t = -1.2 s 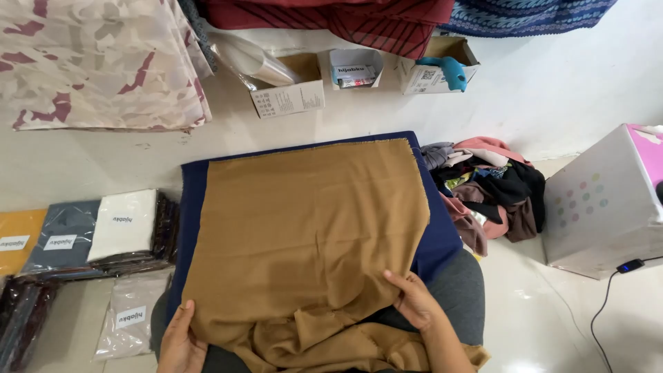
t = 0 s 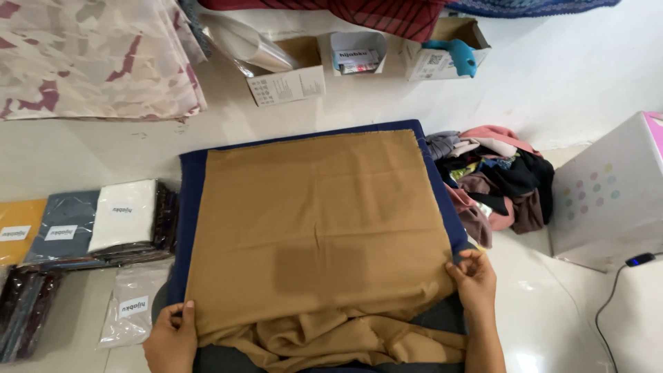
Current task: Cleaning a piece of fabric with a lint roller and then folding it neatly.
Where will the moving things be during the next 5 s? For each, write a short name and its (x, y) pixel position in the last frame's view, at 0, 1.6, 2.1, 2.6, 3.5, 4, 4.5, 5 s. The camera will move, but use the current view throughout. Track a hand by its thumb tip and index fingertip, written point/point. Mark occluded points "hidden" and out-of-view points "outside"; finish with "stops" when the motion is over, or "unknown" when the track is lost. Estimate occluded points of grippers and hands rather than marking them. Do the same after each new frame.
tan fabric: (316, 249) (325, 203) stops
blue lint roller: (448, 49) (448, 49) (460, 39) (398, 117) (302, 235) (259, 160) (341, 233) (309, 146)
left hand: (188, 303)/(186, 310) (243, 167)/(224, 151) (228, 159)/(216, 144) (211, 229)/(206, 216) (206, 233)/(208, 220) (203, 232)/(209, 221) (206, 233)/(207, 221) (250, 196)/(235, 182)
right hand: (450, 264)/(461, 257) (409, 142)/(418, 128) (458, 37)/(469, 30) unknown

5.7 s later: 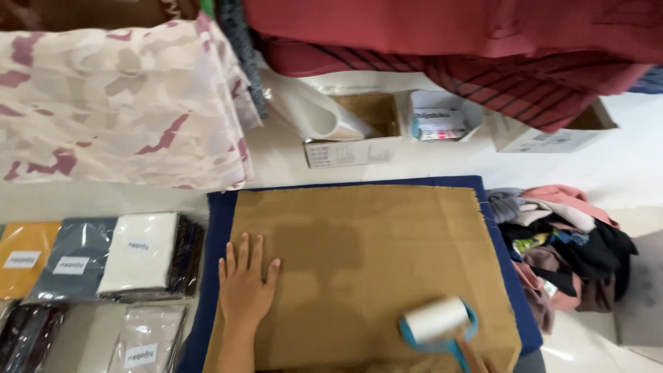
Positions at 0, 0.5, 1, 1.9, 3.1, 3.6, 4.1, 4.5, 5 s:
blue lint roller: (441, 328) (389, 209) (471, 336) hidden (486, 337) (265, 305) (514, 318) (621, 129) (584, 135)
left hand: (277, 263)/(260, 236) (272, 265)/(255, 240) (273, 264)/(256, 238) (269, 265)/(251, 240) (265, 287)/(251, 260) (238, 316)/(234, 289) (245, 316)/(237, 286) (245, 315)/(236, 285) (237, 320)/(231, 294)
right hand: (428, 320)/(434, 287) (392, 236)/(400, 210) outside/(491, 341) unknown

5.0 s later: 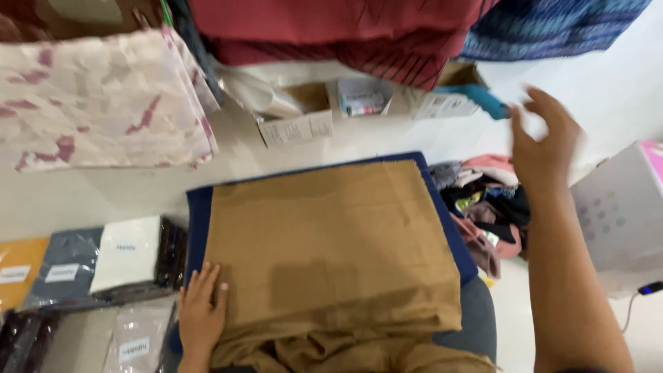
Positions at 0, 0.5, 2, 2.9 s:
tan fabric: (326, 275) (327, 275) (334, 282) (324, 225)
left hand: (223, 288)/(216, 268) (189, 346)/(193, 345) (161, 292)/(155, 284) (210, 187)/(208, 190)
right hand: (507, 113)/(518, 99) (467, 299)/(457, 293) (481, 232)/(472, 230) (411, 153)/(417, 159)

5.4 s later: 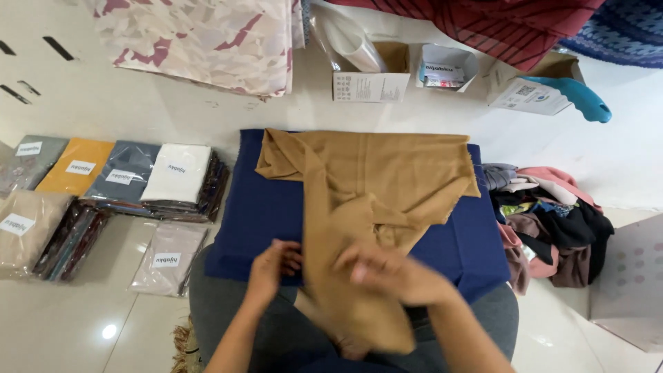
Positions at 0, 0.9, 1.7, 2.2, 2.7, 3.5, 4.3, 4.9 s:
tan fabric: (368, 207) (346, 217) (361, 230) (360, 235) (353, 233) (358, 237) (358, 223) (363, 219)
left hand: (280, 245)/(301, 250) (249, 262)/(252, 266) (287, 247)/(265, 259) (235, 259)/(240, 260) (231, 261)/(224, 251) (223, 263)/(227, 253) (263, 178)/(246, 163) (284, 161)/(268, 144)
right hand: (357, 269)/(346, 264) (390, 249)/(388, 248) (468, 289)/(465, 292) (510, 337)/(505, 342) (482, 277)/(497, 280) (503, 288)/(509, 287) (444, 190)/(461, 176) (459, 172)/(470, 158)

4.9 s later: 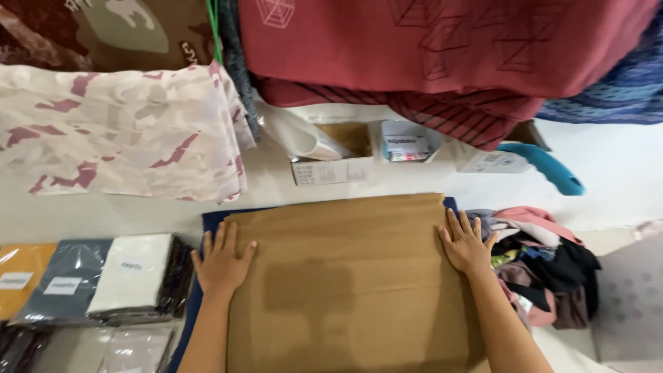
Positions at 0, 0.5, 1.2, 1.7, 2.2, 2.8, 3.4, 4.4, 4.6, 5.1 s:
tan fabric: (347, 290) (358, 301) (352, 296) (348, 290) (353, 294) (348, 298) stops
blue lint roller: (532, 155) (532, 155) (387, 296) (284, 249) (317, 291) (246, 327) (423, 358) (430, 360) (430, 294) (416, 251)
left hand: (253, 244)/(233, 226) (208, 244)/(190, 236) (232, 232)/(232, 238) (227, 240)/(214, 243) (225, 241)/(217, 244) (193, 254)/(189, 250) (280, 295)/(268, 271) (279, 299)/(267, 269) (278, 300)/(266, 270) (274, 302)/(263, 271)
right hand: (439, 227)/(447, 210) (558, 155)/(569, 143) (423, 325)/(422, 293) (303, 268)/(299, 249) (341, 320)/(334, 296) (283, 327)/(263, 315) outside/(440, 353) outside/(440, 352) (442, 328)/(445, 298) (428, 280)/(429, 255)

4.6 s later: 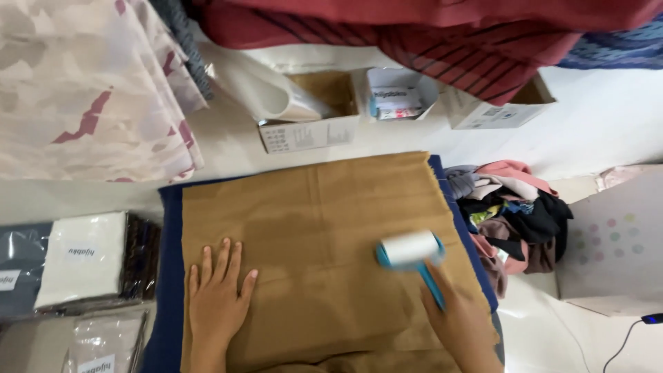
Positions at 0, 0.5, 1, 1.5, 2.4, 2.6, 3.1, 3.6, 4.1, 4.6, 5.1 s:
tan fabric: (326, 269) (326, 269) (326, 269) (326, 269) (326, 269) (326, 269) (326, 269) (328, 286) (344, 279) (343, 293) (343, 297)
blue lint roller: (413, 256) (399, 212) (454, 258) (434, 196) (574, 95) (532, 86) (534, 111) (529, 107) stops
left hand: (254, 274)/(238, 243) (250, 275)/(234, 244) (248, 275)/(231, 243) (245, 275)/(229, 244) (244, 261)/(228, 232) (242, 260)/(226, 232) (179, 319)/(162, 310) (202, 365)/outside (209, 371)/outside outside (124, 316)/(143, 311)
right hand: (425, 288)/(428, 258) (412, 242)/(412, 216) (464, 292)/(467, 263) (444, 219)/(445, 197) (584, 139)/(583, 109) (540, 101)/(537, 83) (557, 141)/(555, 111) (487, 310)/(487, 317) (480, 309)/(484, 313) (504, 293)/(491, 290) (519, 236)/(518, 238)

